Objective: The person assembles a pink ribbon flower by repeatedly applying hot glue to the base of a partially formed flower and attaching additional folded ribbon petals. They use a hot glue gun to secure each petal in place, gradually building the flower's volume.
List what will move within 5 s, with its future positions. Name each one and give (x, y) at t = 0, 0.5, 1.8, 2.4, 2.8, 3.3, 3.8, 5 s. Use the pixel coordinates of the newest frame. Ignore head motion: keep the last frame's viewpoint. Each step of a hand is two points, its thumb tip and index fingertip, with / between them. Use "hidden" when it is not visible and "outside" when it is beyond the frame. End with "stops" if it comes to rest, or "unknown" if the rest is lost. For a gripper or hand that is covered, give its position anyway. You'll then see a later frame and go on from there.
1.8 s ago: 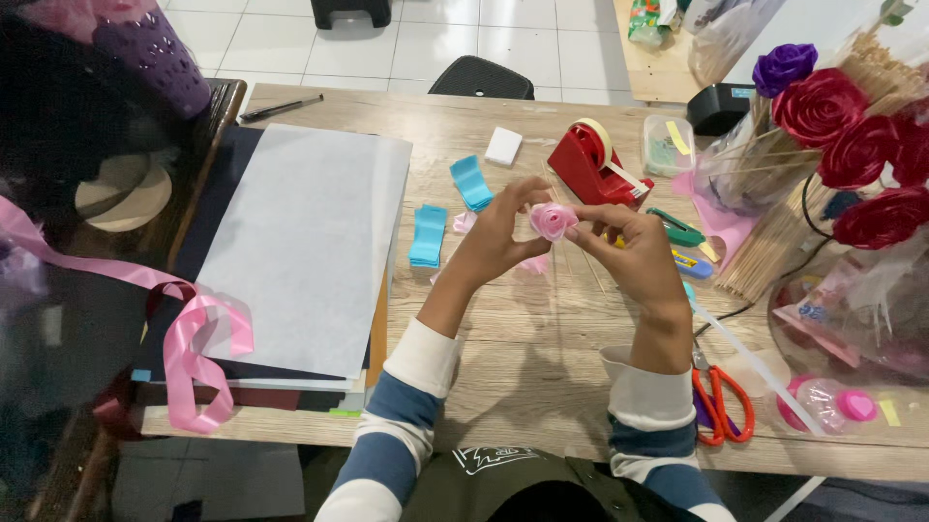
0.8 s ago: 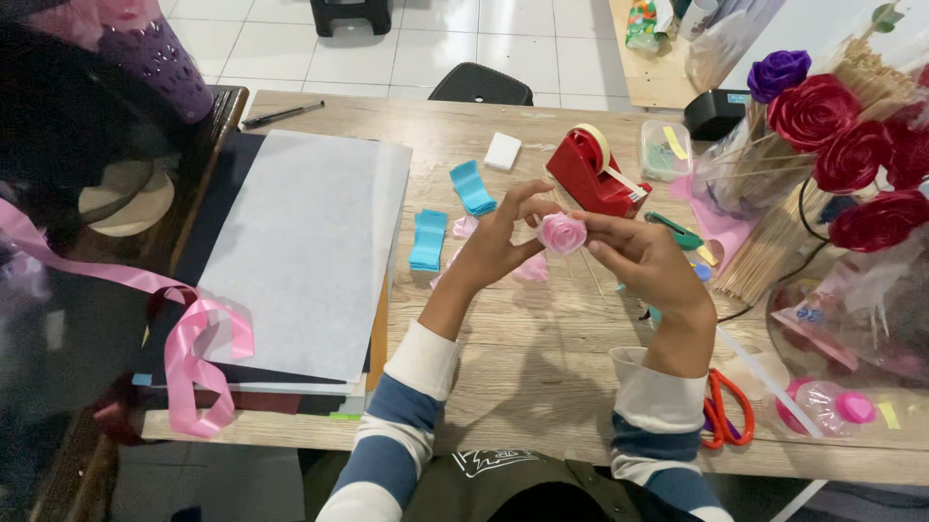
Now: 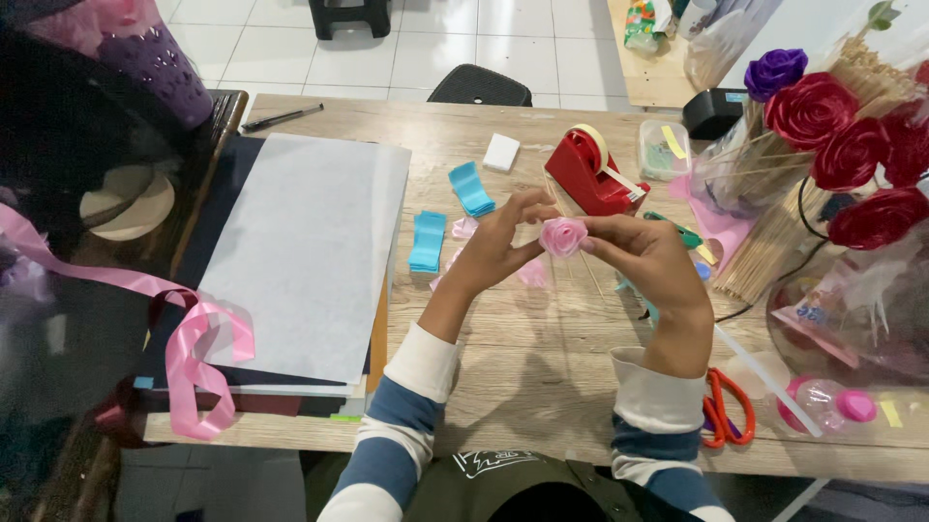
pink ribbon rose on a wooden skewer: (562, 236) (558, 233) (555, 227) (602, 214) (538, 273) (511, 291) (569, 306) (522, 346)
folded pink ribbon petal: (533, 273) (533, 273) (533, 273) (481, 268) (475, 276) (460, 286) (446, 294) (440, 316)
left hand: (552, 244)/(549, 196) (552, 249)/(552, 191) (526, 281)/(527, 213) (484, 258)/(473, 252) (464, 248)/(471, 261) (474, 265)/(496, 279) (422, 239)/(441, 237) (435, 324)/(459, 300)
right hand: (580, 247)/(576, 218) (571, 242)/(570, 216) (576, 231)/(574, 211) (622, 225)/(627, 203) (552, 278)/(553, 260) (517, 291)/(517, 280) (584, 308)/(589, 280) (540, 313)/(549, 313)

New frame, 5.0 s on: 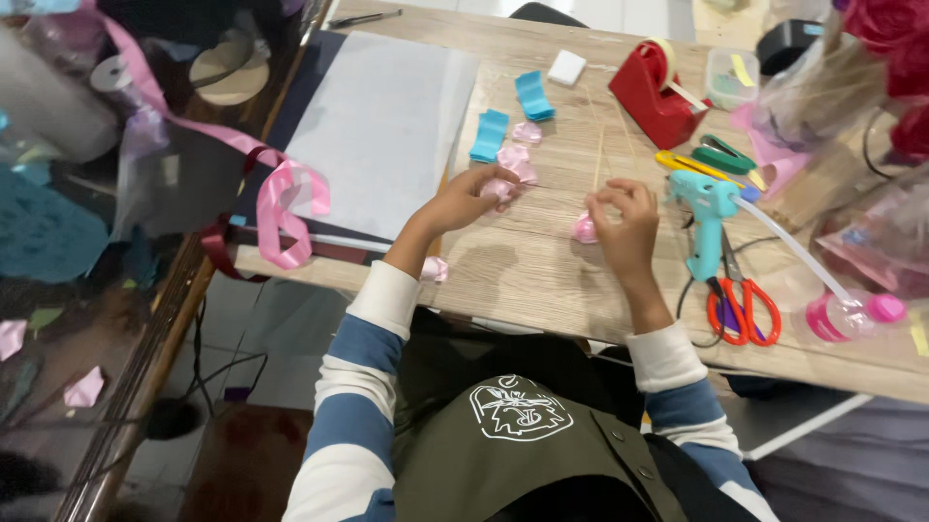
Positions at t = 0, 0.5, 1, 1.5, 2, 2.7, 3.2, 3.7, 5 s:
teal hot glue gun: (705, 210) (705, 210) (705, 210) (705, 210) (714, 203) (653, 219) (647, 210) (646, 213) (694, 186)
folded pink ribbon petal: (499, 190) (402, 212) (414, 212) (516, 192) (601, 179) (585, 176) stops
folded pink ribbon petal: (434, 270) (416, 271) (512, 173) hidden hidden hidden hidden hidden hidden
left hand: (494, 197)/(518, 178) (397, 203)/(398, 181) (417, 205)/(413, 183) (524, 200)/(520, 172) (605, 189)/(597, 159) (584, 183)/(583, 167) stops
right hand: (590, 198)/(599, 199) (429, 285)/(434, 261) (515, 177)/(530, 166) (687, 218)/(689, 238) (695, 202)/(705, 227) (641, 233)/(656, 236) (634, 223)/(654, 234) (627, 229)/(651, 241) (671, 195)/(682, 221)

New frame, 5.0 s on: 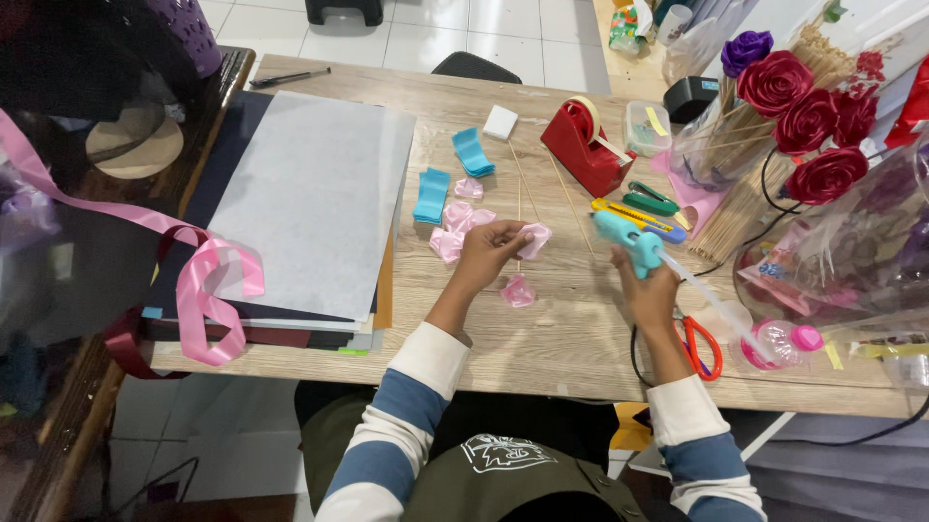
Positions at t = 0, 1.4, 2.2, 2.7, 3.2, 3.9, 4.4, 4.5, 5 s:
pink ribbon rose on a wooden skewer: (518, 293) (558, 200) (543, 190) (535, 197) (531, 198) stops
teal hot glue gun: (631, 241) (650, 249) stops
folded pink ribbon petal: (533, 239) (505, 198) (506, 190) (508, 192) (516, 198) (515, 203) hidden hidden hidden
left hand: (533, 238)/(532, 225) (499, 197)/(495, 190) (506, 193)/(495, 194) (509, 194)/(499, 197) (516, 202)/(507, 202) (505, 215)/(517, 178) (518, 212)/(522, 183) (519, 211)/(523, 183) (524, 219)/(525, 185)
right hand: (612, 247)/(624, 270) (557, 190)/(561, 182) (534, 191)/(552, 172) (526, 199)/(541, 179) (525, 203)/(538, 184) stops

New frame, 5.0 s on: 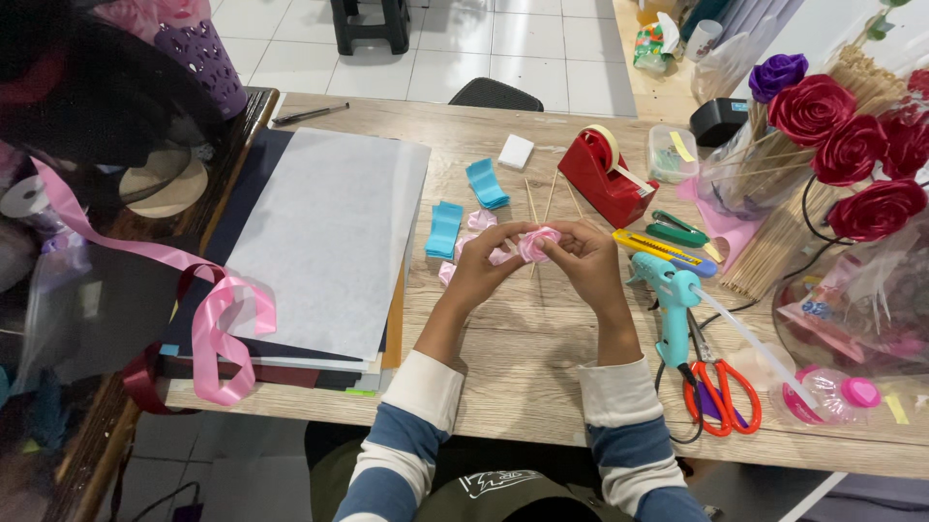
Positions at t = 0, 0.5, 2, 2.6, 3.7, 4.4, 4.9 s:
pink ribbon rose on a wooden skewer: (540, 244) (534, 246) (533, 249) (540, 246) (531, 258) (543, 260) (526, 277)
left hand: (534, 259)/(535, 224) (530, 261)/(534, 225) (518, 263)/(531, 230) (532, 275)/(537, 230) (530, 268)/(529, 241) (511, 271)/(518, 214) (469, 227)/(468, 232)
right hand: (538, 241)/(544, 221) (532, 245)/(537, 226) (535, 270)/(544, 235) (538, 263)/(548, 238) (541, 262)/(533, 246) (555, 249)/(547, 236) (553, 258)/(552, 243)

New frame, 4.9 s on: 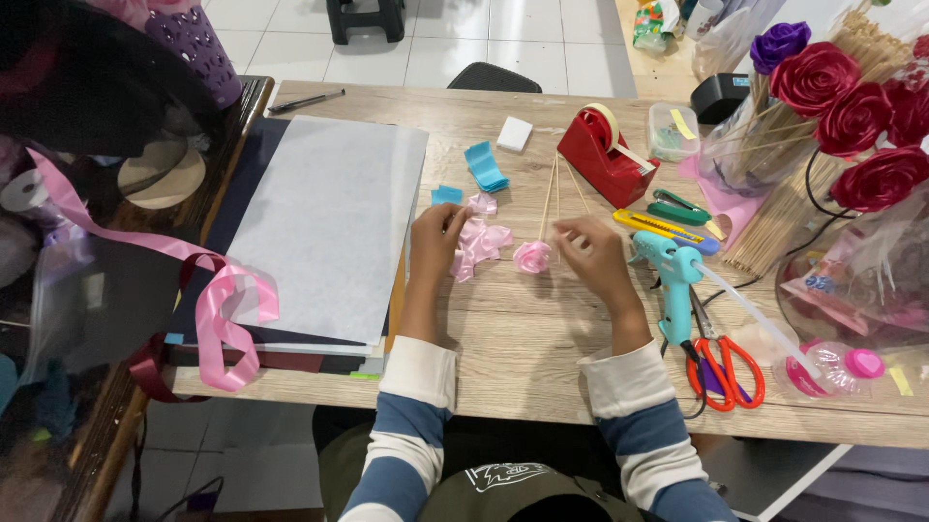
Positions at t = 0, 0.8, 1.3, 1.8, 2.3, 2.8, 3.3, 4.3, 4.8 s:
teal hot glue gun: (674, 271) (674, 271) (671, 265) (598, 303) (573, 309) (584, 300) (575, 311) (591, 297) (592, 300)
folded pink ribbon petal: (467, 232) (458, 244) (514, 258) (500, 269) (511, 268) (517, 270) (519, 272) stops
left hand: (469, 211)/(469, 216) (459, 252)/(463, 232) (516, 267)/(526, 247) (512, 266)/(505, 256) (502, 269)/(512, 249) (502, 270)/(513, 249) (505, 271)/(516, 251) stops
right hand: (554, 239)/(553, 224) (631, 257)/(628, 263) (660, 284)/(688, 284) (573, 316)/(592, 321) (557, 314)/(576, 332) (566, 311)/(579, 331) (560, 315)/(576, 330) (577, 307)/(586, 323) (576, 306)/(588, 327)

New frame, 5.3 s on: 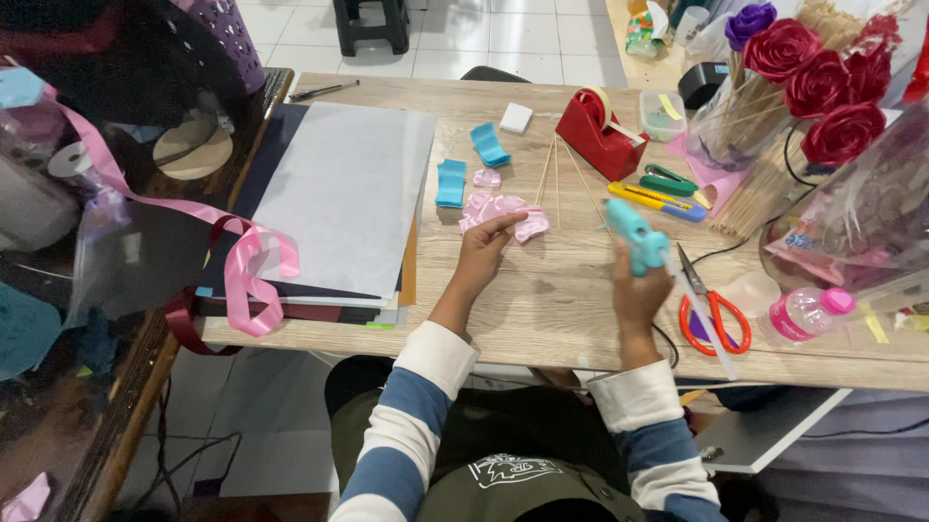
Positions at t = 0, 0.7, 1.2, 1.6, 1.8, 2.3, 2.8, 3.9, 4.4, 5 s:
pink ribbon rose on a wooden skewer: (536, 222) (536, 222) (536, 222) (536, 222) (536, 222) (512, 215) (564, 178) (557, 190) stops
teal hot glue gun: (639, 236) (585, 250) (590, 250) (654, 224) (651, 228) stops
folded pink ribbon petal: (524, 226) (525, 224) (528, 225) (514, 211) (498, 204) (476, 205) (509, 193) (537, 190) (541, 198) hidden
left hand: (515, 227)/(521, 209) (520, 233)/(525, 211) (517, 234)/(522, 214) (507, 222)/(506, 201) (491, 214)/(483, 195) (479, 213)/(467, 191) (507, 204)/(501, 178) (534, 198)/(529, 180) (541, 206)/(546, 183) (542, 211)/(547, 190)
right hand: (620, 243)/(632, 249) (567, 261)/(586, 276) (573, 259)/(594, 276) (637, 238)/(666, 237) (630, 254)/(682, 240) (527, 237)/(504, 204) (553, 189)/(581, 166) (560, 195)/(562, 186) stops

